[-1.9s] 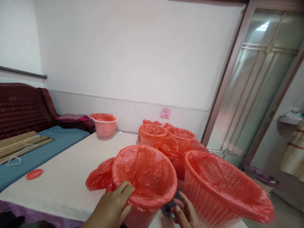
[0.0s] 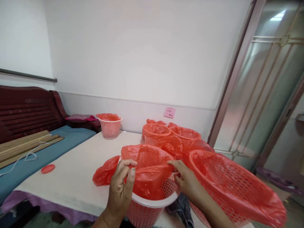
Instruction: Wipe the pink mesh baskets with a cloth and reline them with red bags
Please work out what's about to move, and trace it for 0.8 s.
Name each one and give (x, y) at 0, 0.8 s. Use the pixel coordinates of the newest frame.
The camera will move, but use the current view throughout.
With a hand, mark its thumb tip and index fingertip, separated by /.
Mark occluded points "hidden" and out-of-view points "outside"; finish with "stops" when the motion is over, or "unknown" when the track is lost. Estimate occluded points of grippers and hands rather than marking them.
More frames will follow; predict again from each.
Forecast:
red plastic bag: (148, 170) (138, 176)
left hand: (132, 171)/(137, 173) (139, 184)/(145, 185)
right hand: (177, 174)/(167, 165) (146, 197)/(141, 168)

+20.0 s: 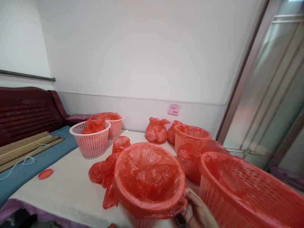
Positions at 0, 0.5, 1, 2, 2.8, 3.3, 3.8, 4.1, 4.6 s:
pink mesh basket: (149, 192) (166, 199) stops
red plastic bag: (150, 177) (152, 176) (153, 177) (154, 188) (141, 183) (142, 183) (137, 187) (147, 188) (150, 188)
right hand: (185, 187)/(182, 191) (189, 182)/(189, 185) (185, 175)/(185, 176) (164, 179)/(165, 178) (137, 221)/(133, 202) (168, 219)/(159, 220) (165, 227)/outside (167, 199)/(165, 198) (159, 210)/(154, 205)

